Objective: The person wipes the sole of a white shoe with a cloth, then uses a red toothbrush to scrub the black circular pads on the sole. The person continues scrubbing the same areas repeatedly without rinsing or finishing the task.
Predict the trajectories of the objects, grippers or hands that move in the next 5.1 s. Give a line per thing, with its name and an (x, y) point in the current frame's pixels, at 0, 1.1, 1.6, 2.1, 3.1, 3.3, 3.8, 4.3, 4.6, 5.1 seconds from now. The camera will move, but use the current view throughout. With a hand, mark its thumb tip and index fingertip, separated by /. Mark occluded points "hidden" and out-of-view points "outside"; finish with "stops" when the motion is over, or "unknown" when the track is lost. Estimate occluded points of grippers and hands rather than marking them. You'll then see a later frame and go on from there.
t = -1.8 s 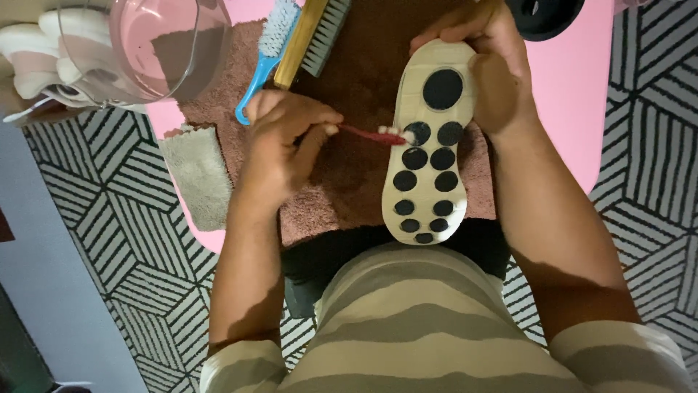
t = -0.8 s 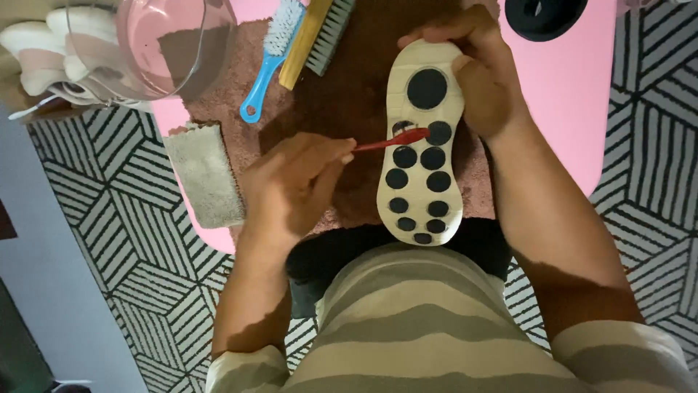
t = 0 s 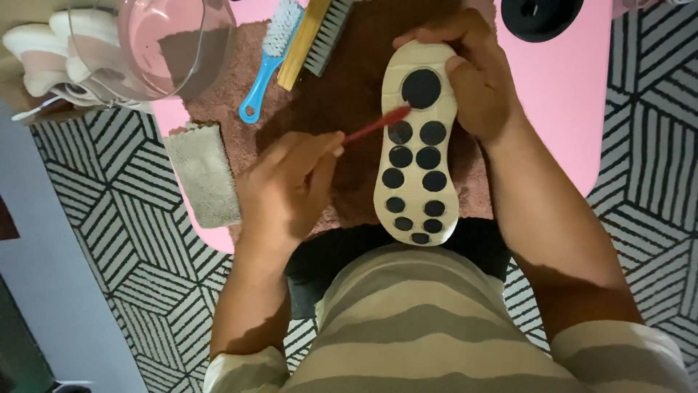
red toothbrush: (365, 130) (387, 149) (394, 124) (385, 133) (382, 127) (382, 143) (377, 139) (373, 132) (373, 131) (380, 137)
left hand: (328, 146)/(340, 141) (358, 162)/(365, 152) (361, 123)/(368, 121) (356, 131)/(364, 128) (352, 129)/(359, 125) (353, 142)/(364, 138) (354, 139)/(358, 134) (348, 131)/(350, 134) (348, 131)/(349, 131) (355, 136)/(356, 137)
right hand: (446, 57)/(424, 41) (429, 54)/(425, 43) (447, 59)/(432, 43) (442, 47)/(420, 36) stops

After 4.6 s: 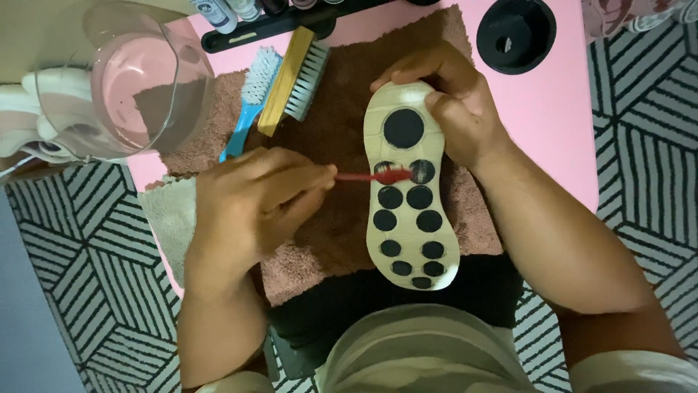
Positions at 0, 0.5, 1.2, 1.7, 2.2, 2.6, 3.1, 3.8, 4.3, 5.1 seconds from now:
red toothbrush: (358, 177) (366, 182) (378, 178) (369, 173) (359, 170) (364, 163) (351, 169) (359, 171) (359, 189) (345, 173)
left hand: (331, 178)/(331, 179) (339, 183)/(340, 184) (348, 179)/(350, 181) (339, 175)/(339, 179) (325, 171)/(330, 174) (330, 166)/(333, 166) (323, 179)/(325, 173) (330, 177)/(335, 172) (328, 191)/(337, 182) (314, 178)/(321, 172)

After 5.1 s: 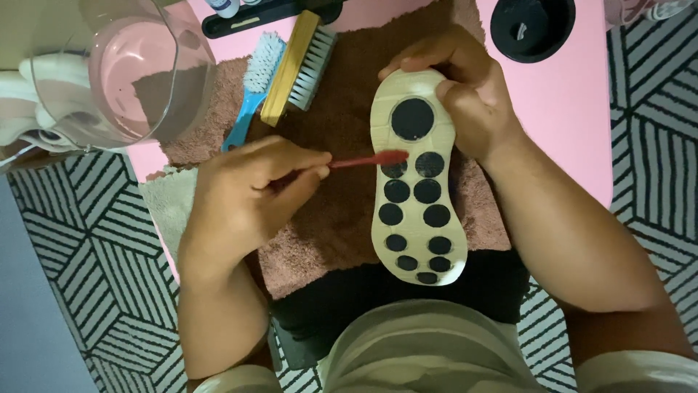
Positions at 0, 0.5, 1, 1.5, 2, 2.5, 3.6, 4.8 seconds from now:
red toothbrush: (352, 163) (354, 176) (349, 172) (351, 170) (356, 180) (355, 177) (352, 179) (356, 175)
left hand: (319, 168)/(327, 162) (323, 179)/(333, 174) (317, 176)/(325, 170) (316, 174)/(326, 170) (325, 181)/(335, 175) stops

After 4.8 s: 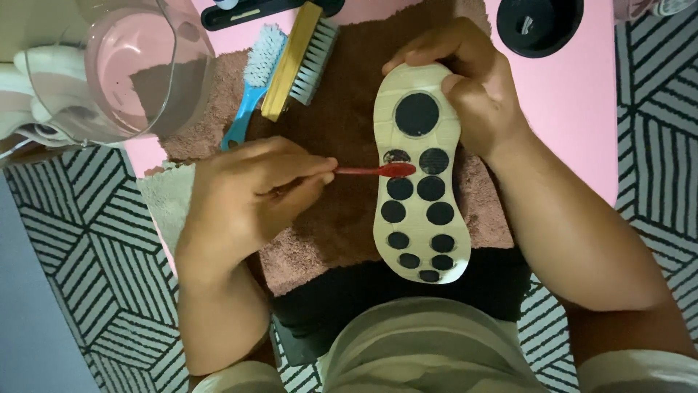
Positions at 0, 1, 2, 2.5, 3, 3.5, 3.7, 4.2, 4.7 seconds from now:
red toothbrush: (359, 171) (346, 173) (369, 177) (360, 163) (360, 168) (356, 176) (343, 174) (361, 169) (368, 164)
left hand: (326, 175)/(335, 168) (314, 176)/(317, 175) (339, 179)/(343, 171) (331, 169)/(333, 164) (332, 171)/(333, 167) (327, 176)/(334, 176) (315, 178)/(319, 171) (329, 174)/(334, 167) (337, 166)/(340, 167)

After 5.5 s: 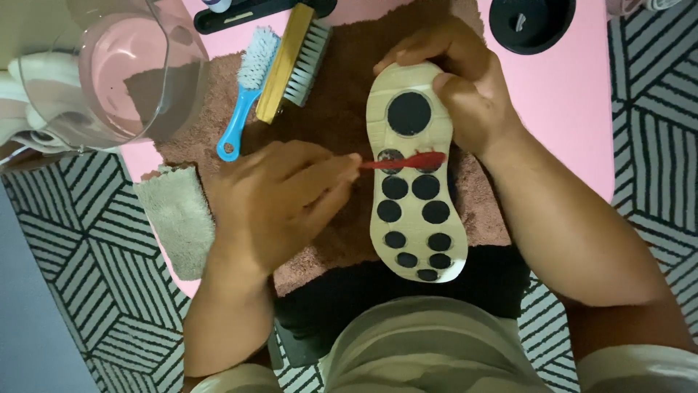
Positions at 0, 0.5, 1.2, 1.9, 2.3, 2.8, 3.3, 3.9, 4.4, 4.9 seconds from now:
red toothbrush: (386, 164) (397, 166) (384, 176) (355, 177) (372, 168) (389, 166) (370, 154) (374, 159) (350, 156) (349, 154)
left hand: (353, 164)/(353, 174) (364, 166)/(364, 176) (351, 172)/(353, 182) (326, 177)/(330, 174) (341, 170)/(343, 173) (357, 171)/(359, 169) (336, 158)/(340, 158) (341, 166)/(348, 163) (320, 166)/(320, 157) (316, 161)/(320, 156)

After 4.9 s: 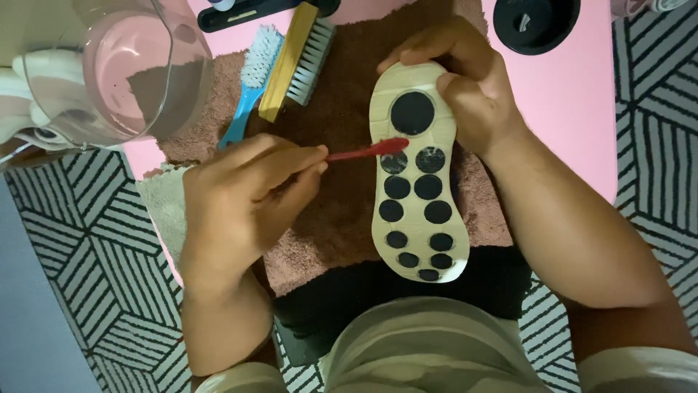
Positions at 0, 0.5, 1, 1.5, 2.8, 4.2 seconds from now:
red toothbrush: (352, 154) (358, 177) (370, 170) (385, 168) (393, 169) (358, 160)
left hand: (320, 161)/(324, 156) (326, 177)/(333, 175) (337, 177)/(347, 168) (351, 172)/(358, 165) (360, 170)/(362, 177) (325, 170)/(329, 164)

